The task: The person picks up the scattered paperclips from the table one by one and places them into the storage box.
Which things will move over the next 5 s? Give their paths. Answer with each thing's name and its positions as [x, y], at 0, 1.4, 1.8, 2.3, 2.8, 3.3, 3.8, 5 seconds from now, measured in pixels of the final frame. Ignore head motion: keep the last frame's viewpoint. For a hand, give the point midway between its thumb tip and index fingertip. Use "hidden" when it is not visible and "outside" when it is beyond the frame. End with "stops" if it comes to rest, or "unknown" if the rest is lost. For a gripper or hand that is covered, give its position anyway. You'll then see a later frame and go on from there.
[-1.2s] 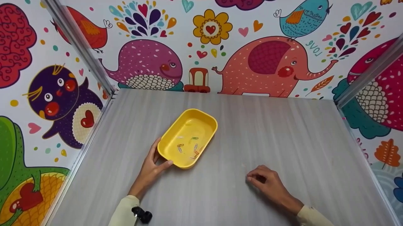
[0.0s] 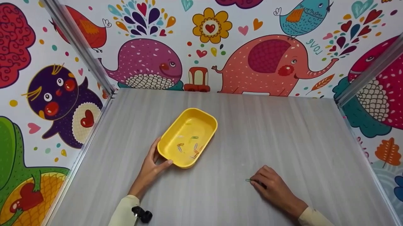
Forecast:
green paperclip: [249, 180] [241, 174] [237, 167] [232, 158] [227, 154] [224, 147] [218, 142] [203, 137]
right hand: [249, 184] [244, 179] [239, 172] [233, 163] [229, 159] [226, 152] [219, 147] [204, 140]

